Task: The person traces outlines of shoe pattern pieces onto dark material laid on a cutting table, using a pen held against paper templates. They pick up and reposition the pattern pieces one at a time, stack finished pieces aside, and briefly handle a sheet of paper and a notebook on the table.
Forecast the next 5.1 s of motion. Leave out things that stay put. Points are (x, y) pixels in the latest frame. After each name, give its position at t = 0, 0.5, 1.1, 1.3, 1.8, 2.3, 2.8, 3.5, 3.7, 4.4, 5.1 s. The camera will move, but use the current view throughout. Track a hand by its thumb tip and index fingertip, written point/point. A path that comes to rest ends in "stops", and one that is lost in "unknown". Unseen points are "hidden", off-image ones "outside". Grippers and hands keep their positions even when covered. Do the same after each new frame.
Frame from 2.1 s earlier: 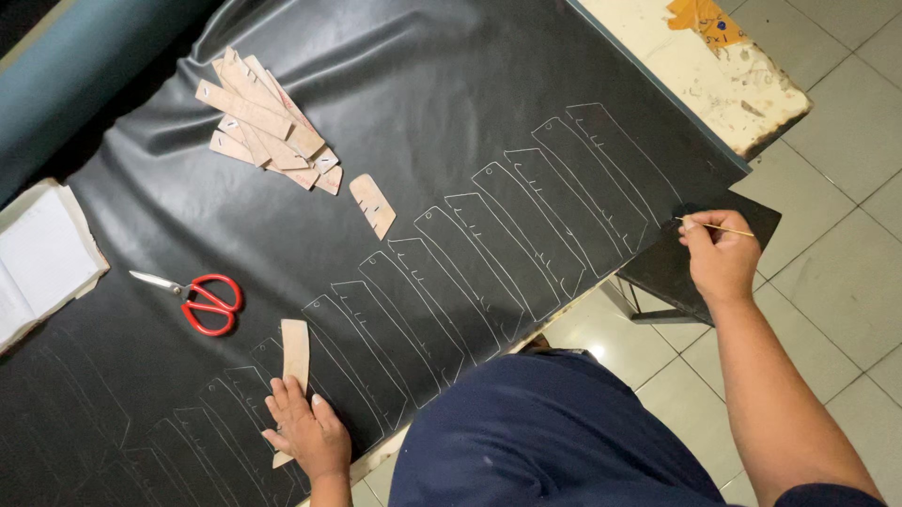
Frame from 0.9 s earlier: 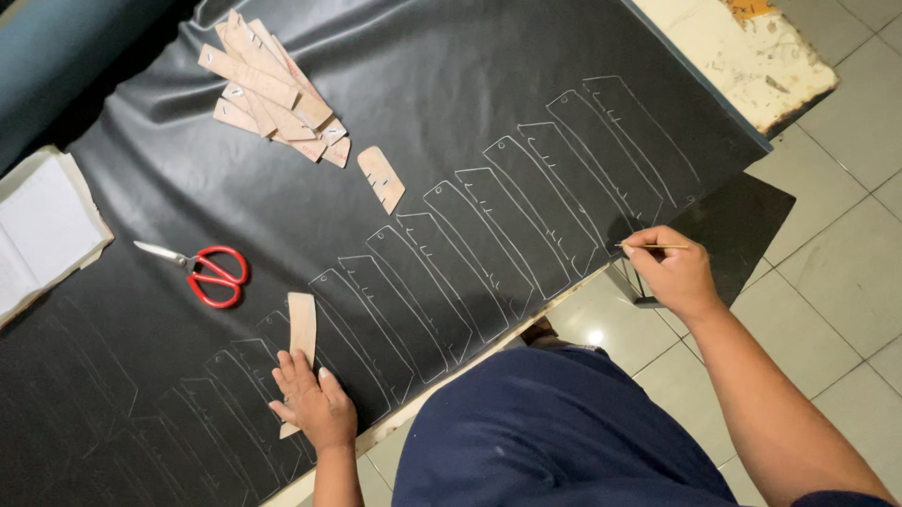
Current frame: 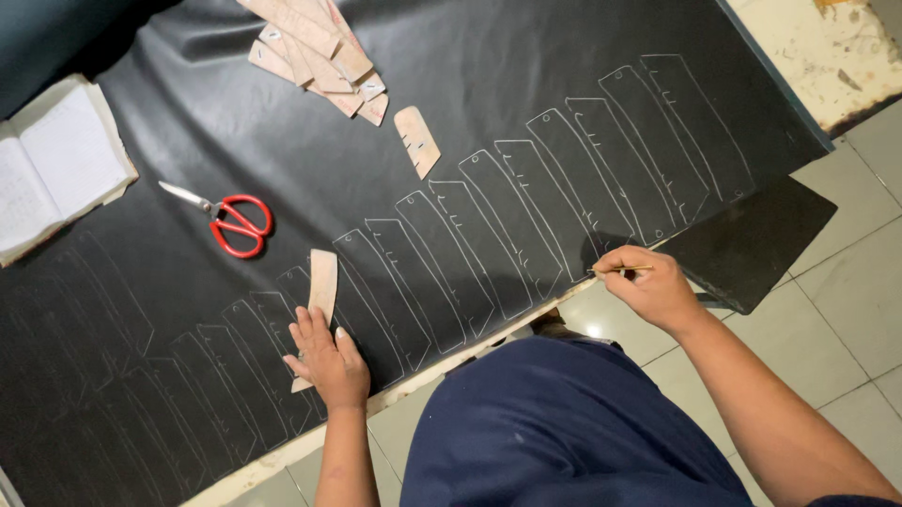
thin gold pen: (622, 269) (543, 301) (526, 308) (477, 332) (464, 337) (405, 364) (391, 371) (323, 405) (327, 400) (255, 436) (251, 439)
left hand: (341, 333)/(315, 309) (344, 337)/(317, 313) (340, 342)/(318, 314) (332, 345)/(317, 314) (330, 349)/(314, 315) (309, 376)/(283, 353) (277, 425)/(234, 421) (280, 427)/(235, 421) unknown
right hand: (604, 275)/(599, 269) (529, 310)/(525, 304) (517, 320)/(510, 318) (471, 343)/(462, 340) (459, 347)/(454, 344) (405, 375)/(395, 372) (392, 382)/(383, 378) (323, 417)/(316, 416) (329, 412)/(321, 411) (257, 450)/(250, 447) (252, 453)/(246, 454)

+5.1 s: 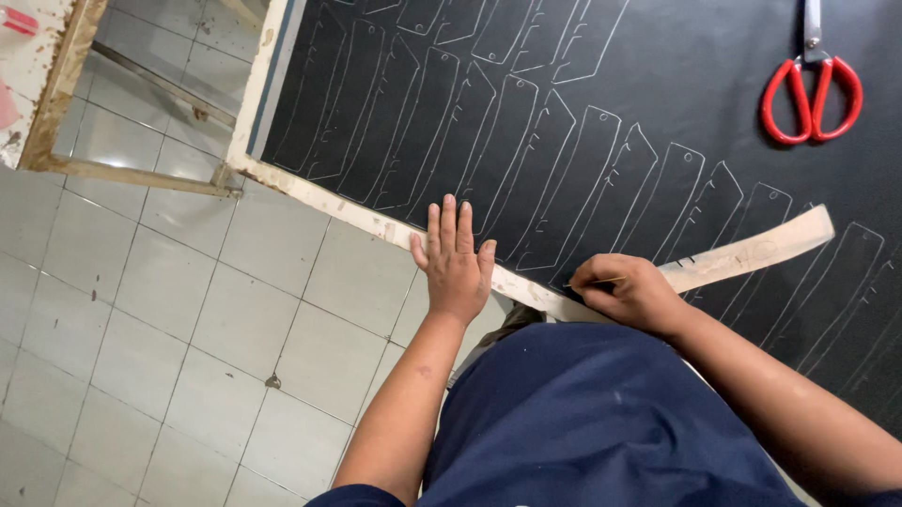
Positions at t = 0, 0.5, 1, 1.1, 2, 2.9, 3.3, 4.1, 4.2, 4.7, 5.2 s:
thin gold pen: (598, 282) (523, 245) (520, 240) (519, 240) (450, 223) (392, 206) (358, 190) (291, 151) (291, 152) (293, 150) (513, 162)
left hand: (491, 244)/(465, 206) (415, 193)/(387, 166) (413, 191)/(387, 163) (413, 192)/(387, 166) (303, 151)/(295, 123) (264, 128)/(250, 96) (245, 120)/(246, 95) (251, 118)/(237, 89) (250, 116)/(236, 89) (251, 118)/(237, 89) (257, 121)/(242, 94)
right hand: (581, 291)/(574, 284) (508, 256)/(504, 247) (505, 248)/(503, 242) (507, 250)/(503, 242) (439, 227)/(434, 218) (380, 209)/(377, 198) (344, 193)/(345, 183) (277, 155)/(276, 147) (277, 157)/(277, 150) (277, 156)/(275, 149) (516, 181)/(514, 156)

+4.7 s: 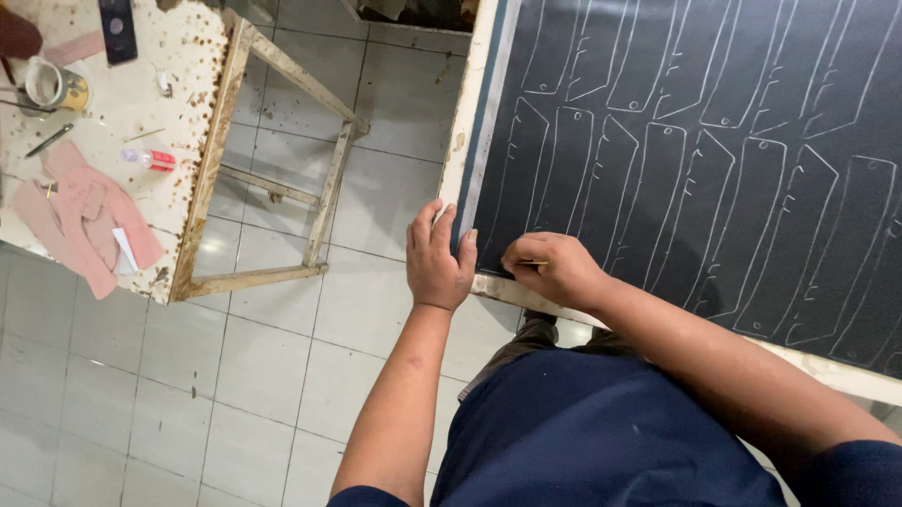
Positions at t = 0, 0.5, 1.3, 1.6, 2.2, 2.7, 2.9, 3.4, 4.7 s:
thin gold pen: (528, 262) (804, 239) hidden hidden hidden hidden hidden hidden hidden
left hand: (470, 233)/(452, 207) (477, 235)/(458, 210) (714, 231)/(689, 185) (708, 232)/(685, 186) (663, 225)/(635, 195) (658, 219)/(627, 189) (714, 205)/(689, 169) (779, 195)/(768, 154) (894, 95)/(880, 45)
right hand: (510, 270)/(509, 264) (814, 259)/(801, 231) outside outside outside outside outside outside outside

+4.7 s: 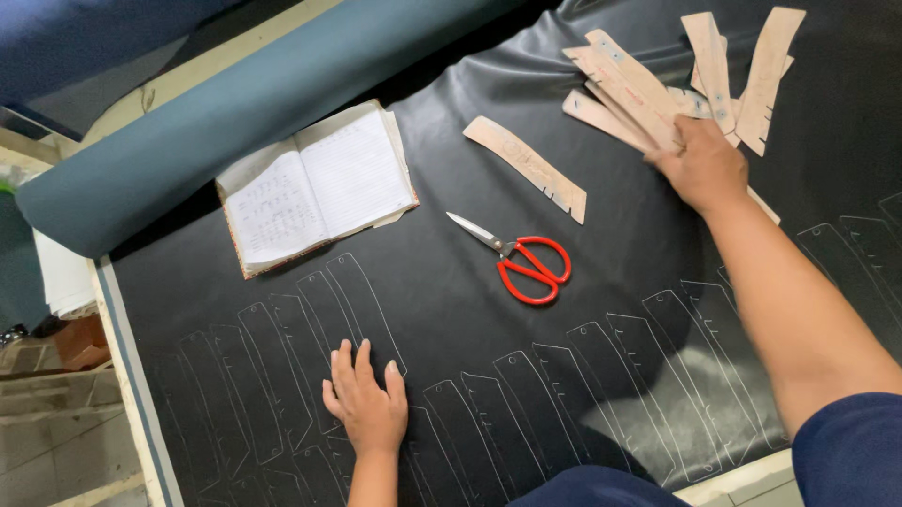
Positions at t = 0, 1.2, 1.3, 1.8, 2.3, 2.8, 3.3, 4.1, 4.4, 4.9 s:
thin gold pen: hidden hidden hidden hidden hidden hidden hidden (477, 326) (441, 326) (436, 304)
tapered template with two blue dots: hidden (596, 119) (596, 119) (596, 119) (625, 147) (549, 281) (472, 337) (435, 319) (401, 321) (392, 355)
straight strip template with blue mark: (609, 124) hidden hidden (595, 170) (597, 171) (520, 252) (539, 265) (564, 165) stops
straight strip template with red writing: (673, 150) (673, 150) (668, 154) (644, 175) (622, 194) (565, 270) (578, 297) (598, 199) stops
wide notched template with red writing: (630, 99) (579, 133) (578, 131) (601, 139) (616, 162) (567, 219) (592, 252) (571, 219) stops
left hand: (392, 366)/(363, 345) (390, 367)/(361, 346) (389, 367)/(360, 346) (403, 375)/(370, 351) (496, 391)/(473, 356) (524, 387)/(507, 347) (492, 383)/(495, 353) (431, 365)/(419, 346) (401, 365)/(379, 328) (391, 359)/(372, 328)
right hand: (651, 161)/(677, 125) (628, 139)/(665, 112) (607, 172)/(642, 138) (622, 195)/(656, 172) (608, 217)/(648, 197) (560, 297)/(557, 283) (570, 307)/(571, 290) (462, 347)/(463, 336) (428, 346)/(436, 320) (424, 322)/(414, 314)

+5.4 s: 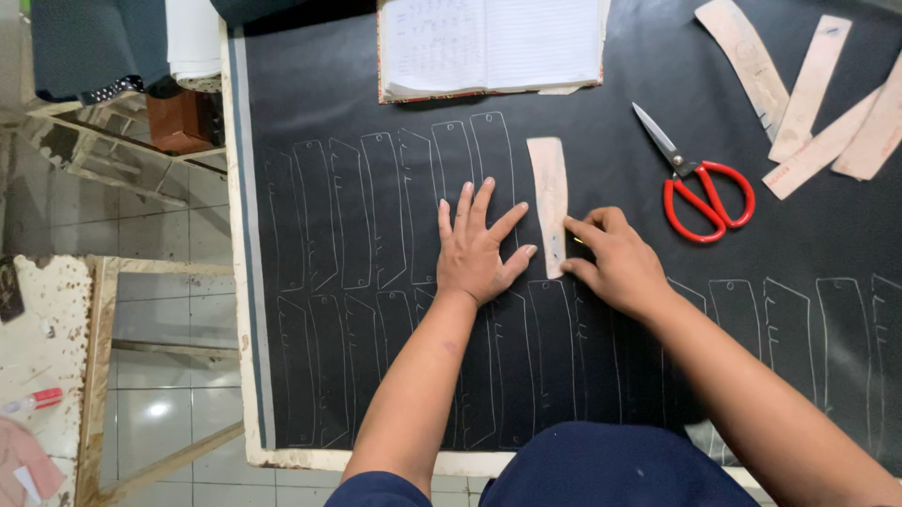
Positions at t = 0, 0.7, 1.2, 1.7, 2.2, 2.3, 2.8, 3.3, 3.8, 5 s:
thin gold pen: (579, 238) hidden hidden hidden hidden hidden hidden (579, 204) (522, 246) (519, 119)
tapered template with two blue dots: (551, 206) (537, 203) (536, 202) (536, 201) (536, 201) (536, 201) (536, 200) (537, 195) (539, 195) (536, 188)
left hand: (532, 250)/(523, 205) (530, 252)/(523, 207) (529, 251)/(521, 208) (520, 243)/(521, 209) (528, 247)/(521, 208) (528, 248)/(520, 207) (528, 244)/(522, 204) (542, 244)/(538, 226) (605, 262)/(588, 228) (551, 227)/(548, 217)
right hand: (564, 268)/(567, 219) (549, 267)/(553, 219) (548, 266)/(552, 219) (548, 267)/(552, 220) (548, 267)/(552, 220) (547, 266)/(551, 219) (547, 264)/(551, 217) (565, 216)/(564, 195) (516, 255)/(521, 252) (512, 127)/(518, 123)

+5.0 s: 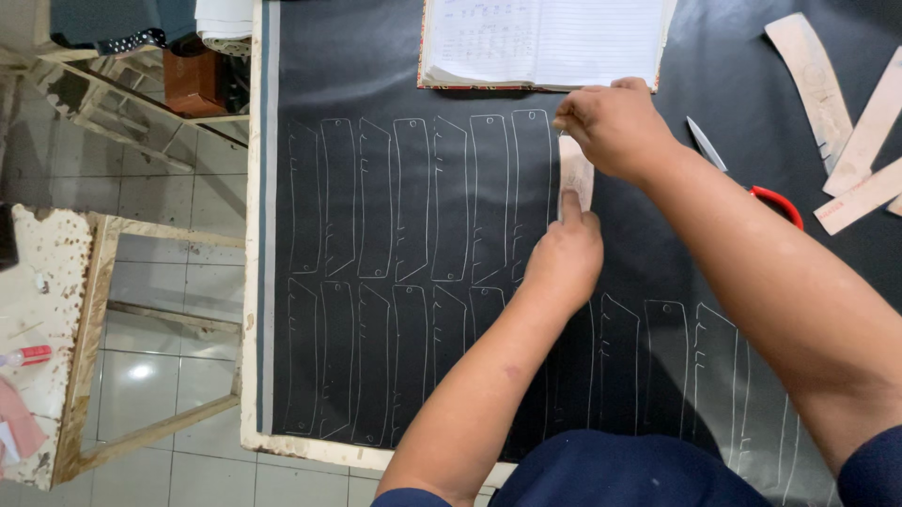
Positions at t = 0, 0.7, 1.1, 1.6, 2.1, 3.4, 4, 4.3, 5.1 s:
thin gold pen: (567, 120) (604, 214) (593, 280) (598, 257) (598, 248) hidden (665, 230) (658, 243) (659, 248)
tapered template with two blue dots: (576, 194) (575, 207) (576, 207) (576, 208) (576, 205) (633, 250) (625, 214) stops
left hand: (587, 237)/(584, 226) (566, 259)/(579, 212) (567, 258)/(579, 210) (567, 259)/(577, 211) (568, 280)/(578, 212) (553, 235)/(554, 229) (604, 263)/(611, 210) (595, 263)/(604, 210) (598, 261)/(605, 221)
right hand: (558, 127)/(564, 124) (604, 211)/(603, 206) (586, 282)/(587, 278) (592, 259)/(593, 255) (592, 254)/(592, 247) (735, 175)/(725, 180) (635, 231)/(642, 224) (633, 252)/(634, 218) (637, 256)/(635, 218)

